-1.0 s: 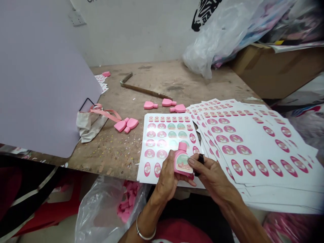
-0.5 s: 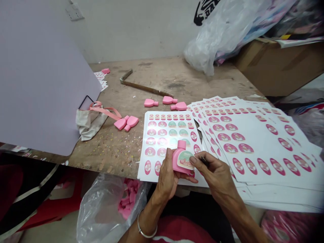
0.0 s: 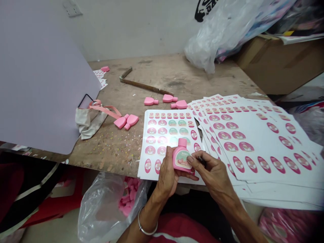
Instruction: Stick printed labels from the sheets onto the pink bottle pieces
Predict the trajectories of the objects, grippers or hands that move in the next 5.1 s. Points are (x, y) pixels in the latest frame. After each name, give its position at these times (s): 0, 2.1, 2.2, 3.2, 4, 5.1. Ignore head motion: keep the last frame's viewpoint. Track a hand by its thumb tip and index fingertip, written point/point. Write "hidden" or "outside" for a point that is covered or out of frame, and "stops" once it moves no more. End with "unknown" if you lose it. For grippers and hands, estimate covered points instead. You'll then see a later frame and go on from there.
pink bottle piece: (180, 105) (180, 105) (180, 105) (163, 143) (166, 153) (167, 154)
black tweezers: (200, 160) (183, 101) (182, 99) (184, 148) (187, 152) (186, 154)
green printed label: hidden (175, 152) (175, 152) (175, 152) (175, 152) (169, 155)
left hand: (169, 147)/(186, 149) (130, 163)/(134, 160) (149, 150)/(153, 150) (164, 141)/(164, 138) (172, 150)/(171, 149) (156, 144)/(169, 145)
right hand: (188, 158)/(190, 163) (179, 107)/(183, 99) (178, 107)/(180, 95) (176, 147)/(176, 139) (184, 150)/(184, 151) (177, 153)/(175, 150)

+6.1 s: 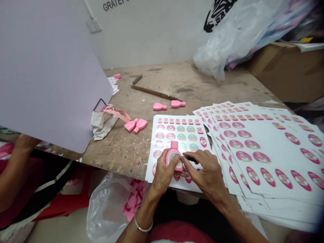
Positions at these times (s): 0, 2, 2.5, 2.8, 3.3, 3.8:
pink bottle piece: (141, 125) (162, 166) (163, 157) (172, 156) (176, 150) (177, 151)
black tweezers: (191, 159) hidden (199, 150) (199, 148) (193, 145) (193, 147)
left hand: (178, 154)/(179, 154) (159, 174)/(160, 168) (168, 151)/(168, 155) (179, 149)/(178, 152) (179, 143)/(179, 144) (179, 143)/(179, 144)

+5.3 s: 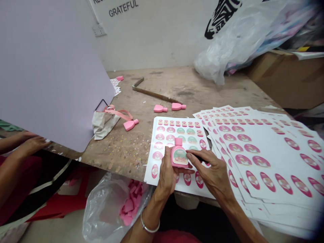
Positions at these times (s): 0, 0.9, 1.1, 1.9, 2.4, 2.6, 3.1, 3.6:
pink bottle piece: (179, 154) (152, 179) hidden hidden hidden hidden hidden hidden
pink bottle piece: (130, 125) (130, 125) (130, 125) (163, 177) (185, 155) (185, 156) (185, 153) (187, 156)
black tweezers: (197, 157) (181, 144) (154, 128) (192, 150) (207, 148) (207, 151) (223, 149) (212, 157)
green printed label: (180, 157) (155, 182) hidden hidden hidden hidden hidden hidden
green printed label: (192, 140) (192, 140) (192, 140) (192, 140) (192, 140) (192, 140) (202, 145) (191, 155)
left hand: (168, 147)/(182, 146) (158, 186)/(162, 175) unknown
right hand: (188, 155)/(187, 151) (169, 150)/(172, 139) (150, 131)/(150, 127) (187, 154)/(183, 146) (205, 147)/(205, 148) (205, 149)/(205, 150) (210, 145)/(214, 146) (202, 154)/(200, 150)

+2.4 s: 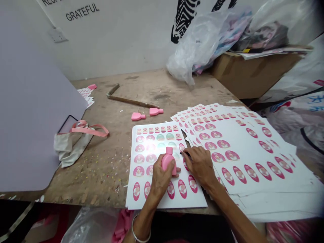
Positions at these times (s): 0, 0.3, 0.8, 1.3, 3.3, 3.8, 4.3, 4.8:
pink bottle piece: (138, 116) (138, 116) (138, 116) (138, 116) (138, 116) (145, 196) (160, 175) (165, 148)
black tweezers: (185, 153) (186, 156) (198, 154) (187, 167) (145, 115) (158, 177) (193, 154) (181, 143)
green printed label: (172, 144) (172, 144) (180, 152) (171, 166) hidden hidden hidden hidden
left hand: (177, 158)/(173, 157) (174, 157)/(173, 157) (170, 156)/(171, 154) (156, 158)/(172, 157) unknown
right hand: (184, 153)/(184, 153) (183, 155)/(184, 155) (186, 153)/(190, 152) (178, 166)/(176, 162) (143, 119)/(144, 116) (157, 185)/(150, 180) (187, 150)/(188, 156) (180, 143)/(181, 144)

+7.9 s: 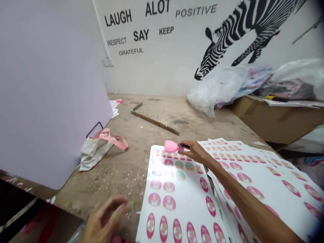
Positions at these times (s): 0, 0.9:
pink bottle piece: (172, 146) (176, 183)
black tweezers: (184, 146) (190, 176)
left hand: (133, 202)/(134, 195) (182, 178)/(179, 180)
right hand: (178, 153)/(177, 152) (190, 175)/(190, 175)

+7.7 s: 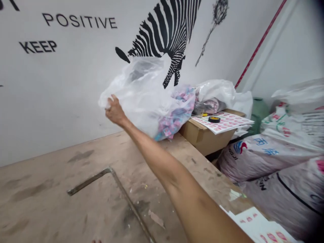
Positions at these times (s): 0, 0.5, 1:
empty translucent plastic bag: (139, 95) (153, 130) (153, 130)
right hand: (109, 113)/(110, 101) outside outside

